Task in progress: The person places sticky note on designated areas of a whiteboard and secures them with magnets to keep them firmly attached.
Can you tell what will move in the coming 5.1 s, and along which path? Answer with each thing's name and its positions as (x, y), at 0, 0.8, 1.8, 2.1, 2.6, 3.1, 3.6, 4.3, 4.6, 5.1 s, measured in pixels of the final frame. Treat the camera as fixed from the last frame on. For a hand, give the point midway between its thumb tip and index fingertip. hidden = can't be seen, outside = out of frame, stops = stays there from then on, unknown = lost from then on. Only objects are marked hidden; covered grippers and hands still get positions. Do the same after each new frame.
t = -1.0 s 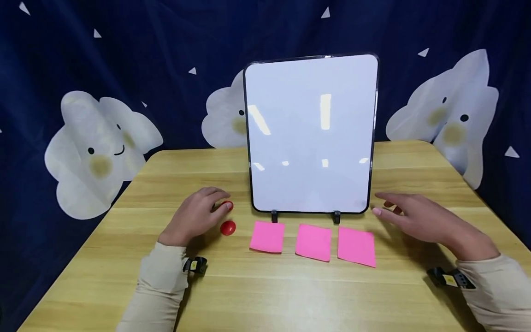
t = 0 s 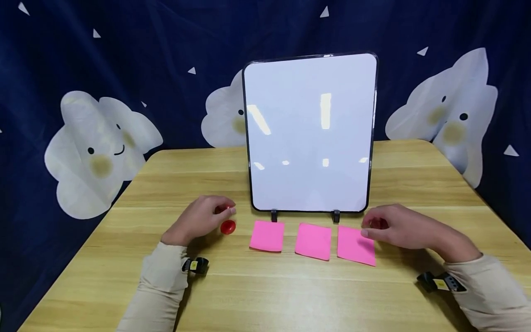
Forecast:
pink sticky note: (356, 245) (357, 244) (359, 242) (359, 241) (358, 236) (355, 230) (354, 224) (349, 212) (351, 206) (349, 194)
round red magnet: (227, 227) (228, 228) (228, 226) (227, 226) (228, 225) (228, 224) (230, 218) (227, 205) stops
left hand: (233, 211) (231, 221) (228, 230) (227, 230) (227, 228) (228, 228) (230, 220) (228, 208) stops
right hand: (362, 233) (366, 238) (371, 233) (371, 231) (368, 225) (365, 215) (363, 214) (358, 201) (359, 196) (361, 188)

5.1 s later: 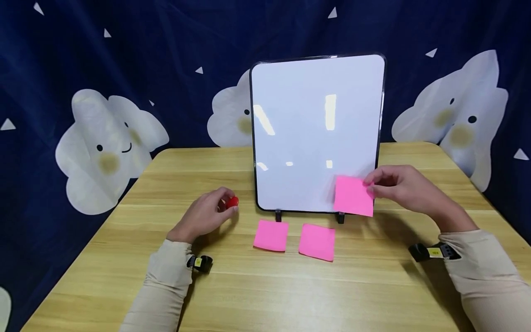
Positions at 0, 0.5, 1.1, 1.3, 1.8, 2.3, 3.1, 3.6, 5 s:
pink sticky note: (354, 196) (354, 188) (354, 182) (354, 177) (356, 172) (350, 161) (358, 152) (359, 152) (362, 144)
round red magnet: (231, 202) (232, 202) (232, 203) (231, 202) (232, 201) (233, 203) (234, 203) (237, 203) (268, 178)
left hand: (234, 205) (234, 206) (233, 205) (233, 205) (234, 204) (235, 205) (236, 206) (240, 204) (269, 181)
right hand: (366, 190) (367, 181) (367, 172) (368, 169) (370, 162) (364, 154) (369, 144) (372, 140) (373, 131)

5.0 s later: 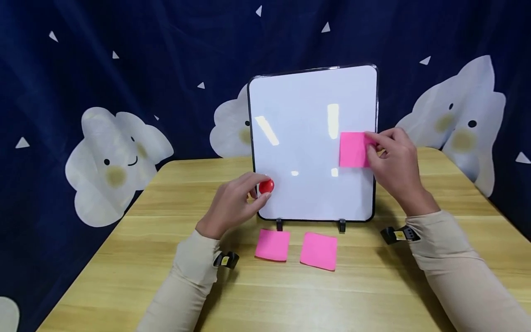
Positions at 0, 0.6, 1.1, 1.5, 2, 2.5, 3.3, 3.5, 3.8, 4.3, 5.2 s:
round red magnet: (266, 186) (279, 178) (285, 173) (295, 166) (313, 157) (328, 151) (342, 142) (344, 141) (349, 142) (352, 138) (355, 134)
left hand: (267, 189) (279, 180) (287, 175) (296, 168) (314, 159) (330, 152) (344, 143) (346, 144) (352, 142) (356, 140) (359, 135)
right hand: (368, 138) (369, 139) (371, 142) (370, 142) (370, 143) (369, 146) stops

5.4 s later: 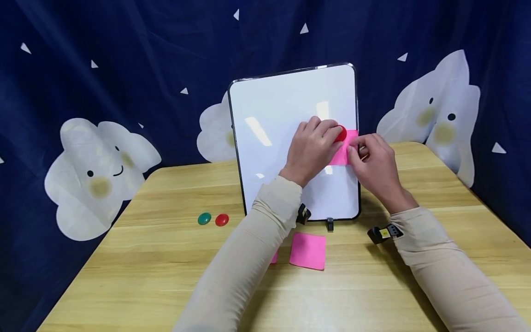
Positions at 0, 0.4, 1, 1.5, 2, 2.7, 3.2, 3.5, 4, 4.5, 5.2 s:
left hand: (341, 134) (341, 135) (326, 147) (314, 167) (311, 186) (297, 210) (296, 220) (292, 223) (267, 219) (250, 217) (226, 209)
right hand: (352, 146) (353, 146) (356, 143) (357, 138) (331, 160) (313, 188) (312, 207) (305, 219) (300, 233) (300, 241) (299, 248)

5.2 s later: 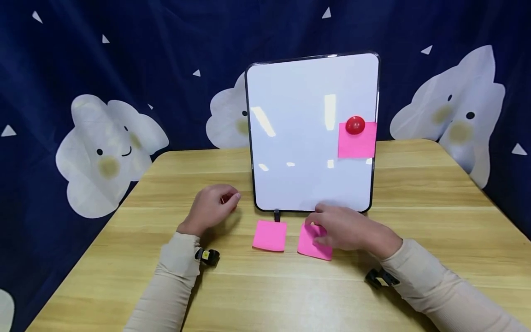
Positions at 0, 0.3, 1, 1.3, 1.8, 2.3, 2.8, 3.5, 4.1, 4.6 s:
pink sticky note: (315, 242) (316, 242) (317, 244) (317, 243) (313, 244) (310, 241) (310, 240) (309, 238) (309, 234) (309, 231)
left hand: (238, 197) (232, 198) (233, 204) stops
right hand: (310, 239) (311, 240) (310, 233) (312, 237) (313, 239) (311, 238) (311, 237) (311, 233) (309, 228) (309, 225)

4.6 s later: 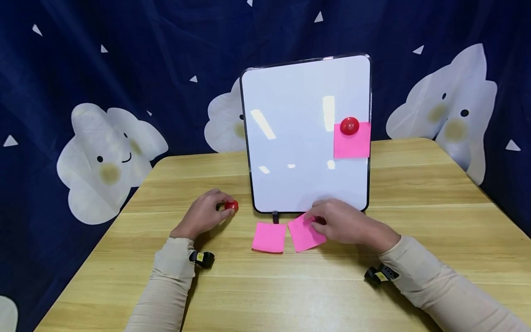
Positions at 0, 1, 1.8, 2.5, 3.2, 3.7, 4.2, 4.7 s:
pink sticky note: (307, 231) (307, 228) (307, 224) (308, 223) (308, 218) (311, 204) (313, 197) (311, 189)
round red magnet: (231, 206) (232, 202) (230, 200) (229, 198) (229, 193) (231, 191) (237, 185) (239, 177)
left hand: (231, 209) (233, 203) (232, 202) (229, 200) (229, 196) (232, 193) (238, 187) (240, 178)
right hand: (307, 226) (307, 223) (307, 219) (307, 218) (309, 212) (316, 201) (318, 193) (317, 185)

